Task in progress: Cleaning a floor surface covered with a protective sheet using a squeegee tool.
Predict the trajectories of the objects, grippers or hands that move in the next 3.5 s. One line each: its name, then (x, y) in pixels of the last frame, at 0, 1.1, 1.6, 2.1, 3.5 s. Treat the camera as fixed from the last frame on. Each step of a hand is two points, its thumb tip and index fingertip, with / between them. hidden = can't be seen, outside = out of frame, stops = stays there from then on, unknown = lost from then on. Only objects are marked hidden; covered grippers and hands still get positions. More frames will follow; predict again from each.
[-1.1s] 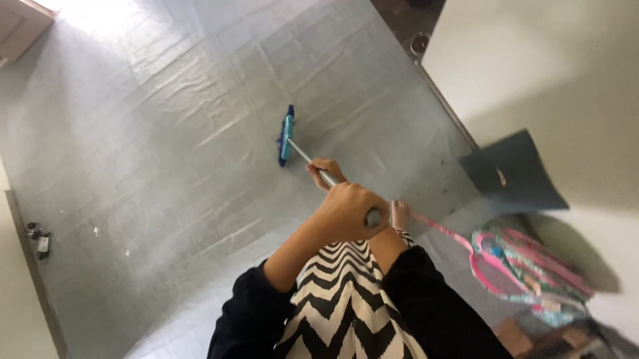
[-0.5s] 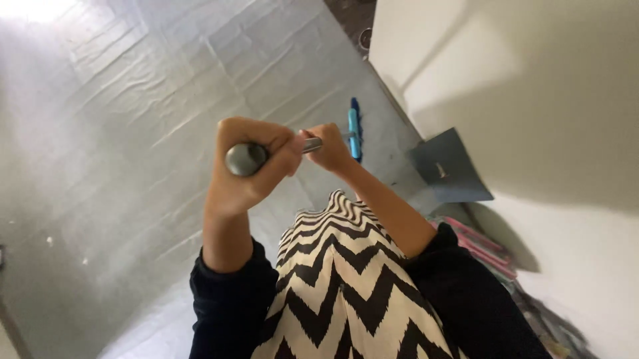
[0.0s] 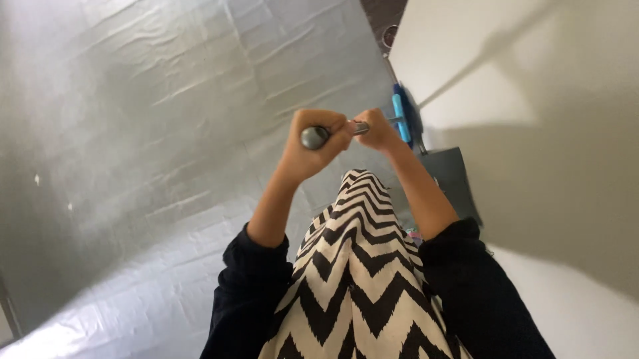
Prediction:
blue floor squeegee with metal handle: (361, 128) (268, 140) (315, 130) (252, 148) (233, 55)
left hand: (350, 125)/(332, 148) (280, 164)/(270, 177) (289, 140)/(274, 159) (302, 159)/(294, 170) (179, 28)/(167, 43)
right hand: (349, 125)/(358, 132) (259, 135)/(274, 139) (316, 133)/(326, 132) (259, 153)/(260, 151) (249, 78)/(255, 75)

